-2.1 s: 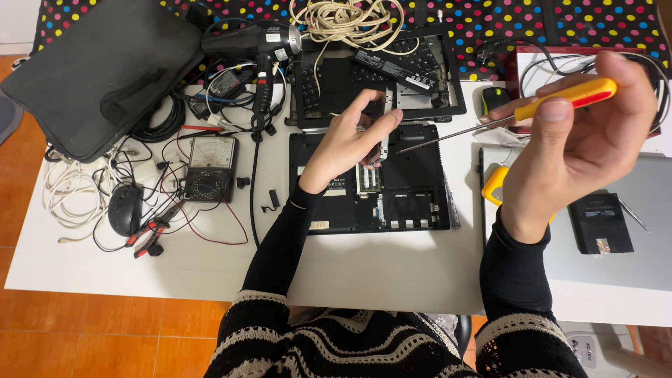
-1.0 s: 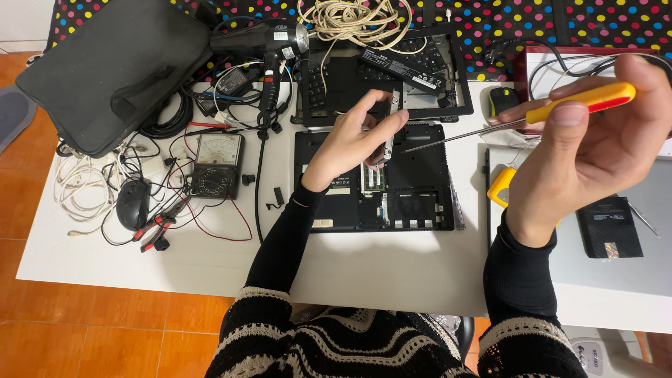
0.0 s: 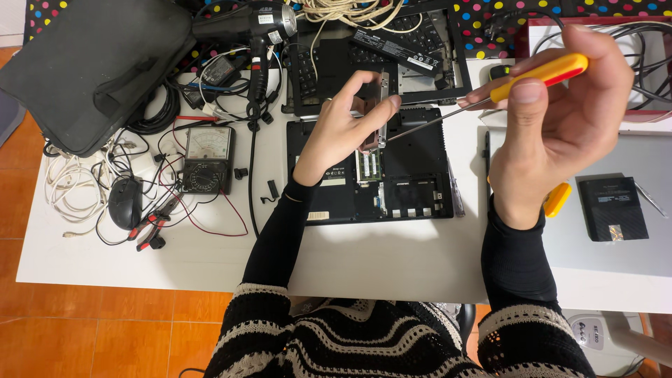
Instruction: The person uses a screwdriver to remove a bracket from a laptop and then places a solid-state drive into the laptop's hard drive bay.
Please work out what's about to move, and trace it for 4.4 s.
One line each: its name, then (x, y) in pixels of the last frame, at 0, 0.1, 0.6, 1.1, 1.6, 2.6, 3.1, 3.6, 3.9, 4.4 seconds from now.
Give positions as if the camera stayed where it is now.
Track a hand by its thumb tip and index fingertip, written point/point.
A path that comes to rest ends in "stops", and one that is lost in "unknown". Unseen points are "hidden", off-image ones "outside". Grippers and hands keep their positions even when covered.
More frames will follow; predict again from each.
yellow and red screwdriver: (501, 93) (500, 93) (499, 93) (479, 102) (463, 125) (467, 117) stops
left hand: (395, 101)/(386, 85) (395, 101)/(386, 85) (396, 103)/(386, 85) (403, 110)/(389, 95) (400, 111)/(389, 98) stops
right hand: (525, 86)/(565, 58) (524, 85)/(563, 58) (522, 83)/(563, 51) (479, 94)/(521, 69) (481, 123)/(493, 102) (477, 120)/(503, 79) (492, 114)/(516, 69) (491, 111)/(519, 68) (485, 107)/(513, 75) (483, 109)/(512, 75)

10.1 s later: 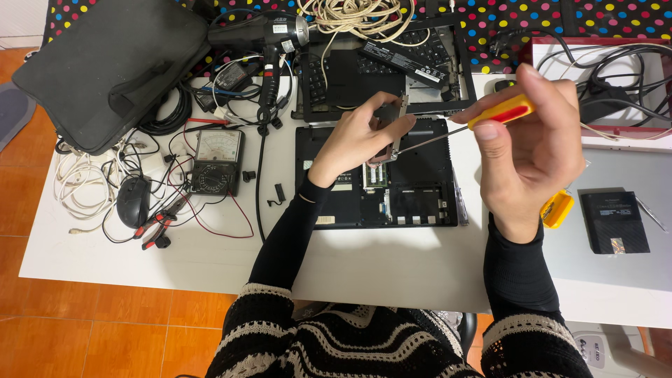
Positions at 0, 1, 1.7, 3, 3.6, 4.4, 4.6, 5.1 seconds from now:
yellow and red screwdriver: (477, 123) (476, 122) (478, 122) (479, 122) (474, 124) (495, 119) (563, 112) outside
right hand: (479, 120)/(518, 79) (478, 122)/(521, 84) (490, 122)/(523, 80) (493, 121)/(529, 75) (480, 120)/(519, 83) (514, 111)/(556, 82) (603, 115)/(649, 100) outside

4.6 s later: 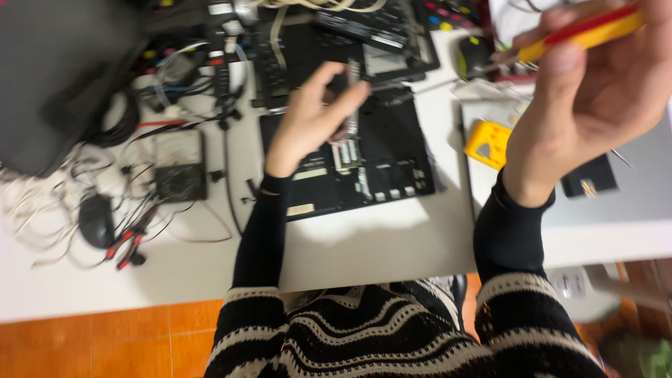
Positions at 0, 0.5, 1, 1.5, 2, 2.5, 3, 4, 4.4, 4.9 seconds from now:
yellow and red screwdriver: (530, 53) (661, 140) (642, 179) (632, 179) (636, 184) (633, 109) (387, 73) stops
silver Transcend solid-state drive: (348, 101) (349, 98) (346, 97) (347, 99) (346, 99) (350, 88) (352, 79) (360, 86) stops
black and metal drive bracket: (353, 99) (354, 98) (351, 97) (352, 99) (351, 99) (342, 84) (336, 76) (346, 83) stops
left hand: (366, 89)/(359, 83) (369, 84)/(363, 73) (364, 82)/(358, 70) (365, 83)/(359, 73) (363, 84)/(358, 74) (348, 60)/(361, 53) (332, 51)/(357, 27) (348, 63)/(370, 45) (349, 66)/(365, 44) (346, 69)/(364, 44)
right hand: (571, 50)/(617, 27) outside (670, 176)/outside (660, 176)/outside (664, 182)/outside (596, 113)/(630, 82) (350, 136)/(362, 35) stops

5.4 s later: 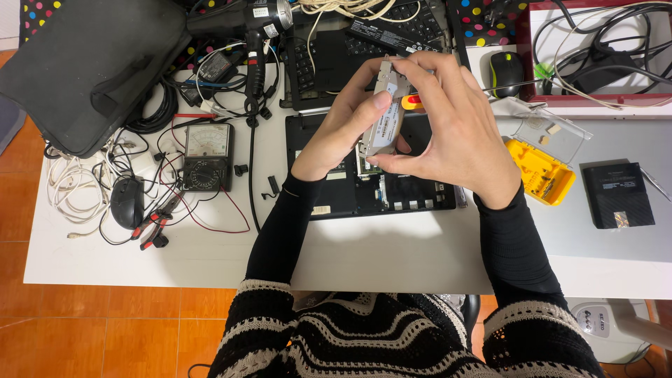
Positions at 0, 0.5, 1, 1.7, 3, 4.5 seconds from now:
yellow and red screwdriver: (414, 102) (412, 101) (410, 101) (413, 101) (440, 90) (435, 84)
silver Transcend solid-state drive: (388, 113) (388, 115) (387, 117) (389, 117) (410, 99) (399, 95)
black and metal drive bracket: (376, 107) (375, 108) (377, 109) (378, 110) (382, 98) (364, 100)
left hand: (383, 96)/(401, 66) (384, 99)/(399, 64) (391, 100)/(400, 64) (388, 103)/(398, 65) (374, 79)/(402, 50) (380, 93)/(390, 81)
right hand: (375, 157)/(394, 63) (375, 159)/(393, 65) (371, 158)/(394, 61) (377, 156)/(396, 62) (393, 148)/(432, 40) (399, 141)/(419, 54)

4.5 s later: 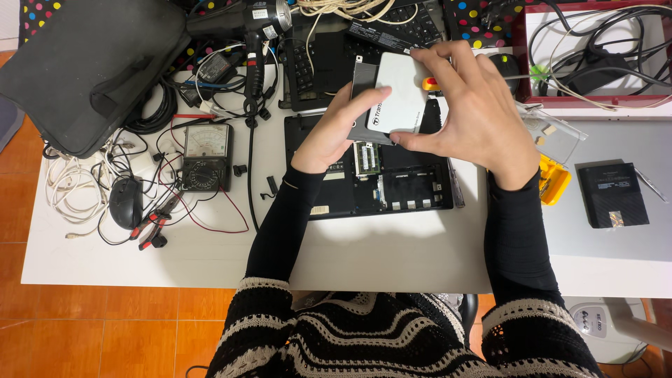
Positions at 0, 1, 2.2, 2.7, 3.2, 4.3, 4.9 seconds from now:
yellow and red screwdriver: (433, 84) (427, 91) hidden hidden hidden (384, 121) (392, 116)
silver Transcend solid-state drive: (398, 94) (391, 96) hidden hidden hidden (229, 268) (223, 250)
black and metal drive bracket: (363, 100) (370, 140) (228, 191) (173, 250) (190, 234) (185, 237) (185, 237)
left hand: (379, 93)/(389, 81) (360, 66)/(418, 75) (190, 167)/(243, 168) (162, 244)/(167, 239) (199, 221)/(179, 204) (236, 287)/(223, 248) (235, 258)/(204, 215)
right hand: (398, 140)/(417, 54) (389, 143)/(411, 58) (421, 133)/(440, 87) unknown

